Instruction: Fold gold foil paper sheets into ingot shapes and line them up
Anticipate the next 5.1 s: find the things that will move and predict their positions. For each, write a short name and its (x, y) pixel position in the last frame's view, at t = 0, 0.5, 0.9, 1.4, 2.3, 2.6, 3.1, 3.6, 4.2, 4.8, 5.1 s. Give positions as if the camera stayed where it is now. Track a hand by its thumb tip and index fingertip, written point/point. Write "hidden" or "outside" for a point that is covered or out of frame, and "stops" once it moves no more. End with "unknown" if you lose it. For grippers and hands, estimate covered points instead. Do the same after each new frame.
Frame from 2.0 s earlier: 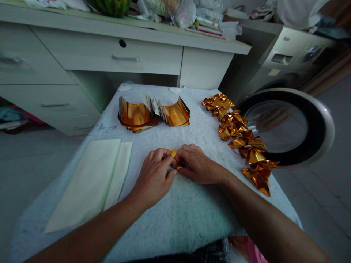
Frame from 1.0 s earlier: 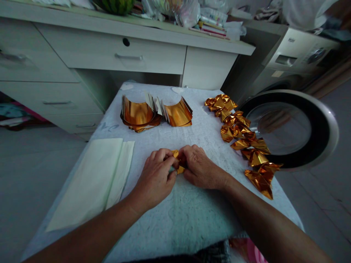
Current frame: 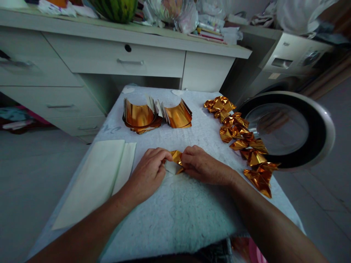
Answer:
gold foil paper ingot: (175, 161) (174, 160) (174, 158) (174, 158) stops
left hand: (160, 166)/(172, 163) (165, 161)/(170, 160) (165, 161)/(168, 149) (167, 162)/(171, 160) (168, 164)/(171, 164) (169, 164)/(173, 165) (171, 165)/(174, 167) (169, 165)/(173, 165) (168, 161)/(168, 164) (168, 160)/(166, 163) (167, 159)/(164, 164)
right hand: (187, 169)/(185, 171) (183, 169)/(180, 171) (185, 166)/(182, 166) (185, 165)/(183, 165) (189, 163)/(182, 162) (189, 162)/(185, 165) (191, 160)/(186, 160) (190, 159)/(185, 162) (188, 158)/(185, 160) (187, 157)/(188, 159) (185, 155)/(187, 158)

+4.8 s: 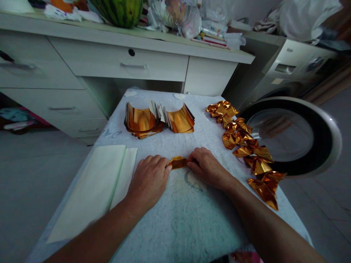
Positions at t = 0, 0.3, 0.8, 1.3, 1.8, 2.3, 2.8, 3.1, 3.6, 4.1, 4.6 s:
left hand: (169, 166)/(167, 170) (169, 166)/(165, 170) (168, 165)/(165, 170) (166, 167)/(165, 167) (168, 167)/(170, 168) (168, 167)/(179, 161) (173, 170)/(182, 168) (169, 170)/(180, 169) (175, 166)/(180, 167) (171, 165)/(180, 165) (170, 171)/(176, 170)
right hand: (189, 163)/(190, 166) (187, 161)/(189, 164) (185, 160)/(189, 163) (183, 159)/(191, 163) (184, 162)/(192, 167) (184, 161)/(191, 167) (189, 159)/(190, 161) (189, 169)/(184, 170) (184, 166)/(182, 168) (183, 165)/(181, 167) (183, 166)/(181, 165)

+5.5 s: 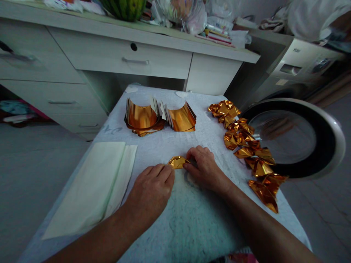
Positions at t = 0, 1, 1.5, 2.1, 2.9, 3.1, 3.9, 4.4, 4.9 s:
left hand: (166, 177)/(173, 174) (169, 173)/(175, 172) (159, 178)/(170, 171) (160, 172)/(159, 180) (171, 163)/(174, 162) (170, 162)/(173, 162) (166, 163)/(174, 160) (166, 166)/(175, 162) (170, 163)/(175, 162)
right hand: (185, 164)/(187, 161) (190, 165)/(184, 164) (183, 165)/(179, 167) (182, 167)/(178, 168) (185, 162)/(184, 162) (186, 163)/(185, 159) (190, 165)/(184, 163) stops

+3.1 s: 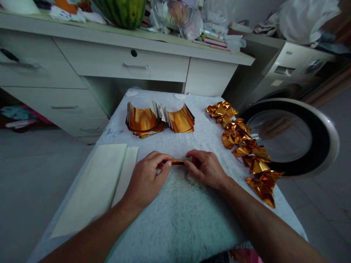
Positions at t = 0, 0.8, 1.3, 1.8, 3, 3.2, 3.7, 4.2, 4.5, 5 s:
right hand: (185, 163)/(185, 159) (189, 164)/(184, 163) (188, 162)/(186, 164) (188, 163)/(185, 163) (185, 162)/(184, 164) (184, 164)/(181, 164) (184, 164)/(181, 160) (184, 164)/(184, 166) stops

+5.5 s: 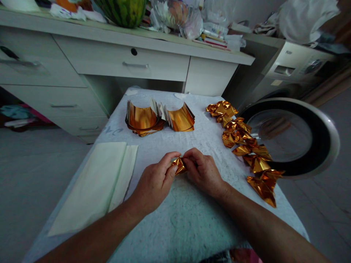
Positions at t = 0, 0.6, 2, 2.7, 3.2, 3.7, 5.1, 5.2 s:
gold foil paper ingot: (179, 165) (177, 163) (178, 164) (177, 164) (176, 161) (175, 161) (241, 122) (239, 124)
left hand: (176, 166)/(181, 157) (172, 160)/(177, 160) (171, 162)/(176, 159) (172, 161)/(177, 159) (169, 160)/(173, 157) (168, 156)/(172, 158) (170, 158)/(170, 154) (170, 158)/(170, 155)
right hand: (186, 160)/(184, 161) (186, 162)/(183, 161) (187, 160)/(184, 161) (187, 163)/(184, 162) (185, 162)/(185, 158) (191, 163)/(182, 162) (249, 128)/(246, 126) (249, 129)/(246, 127)

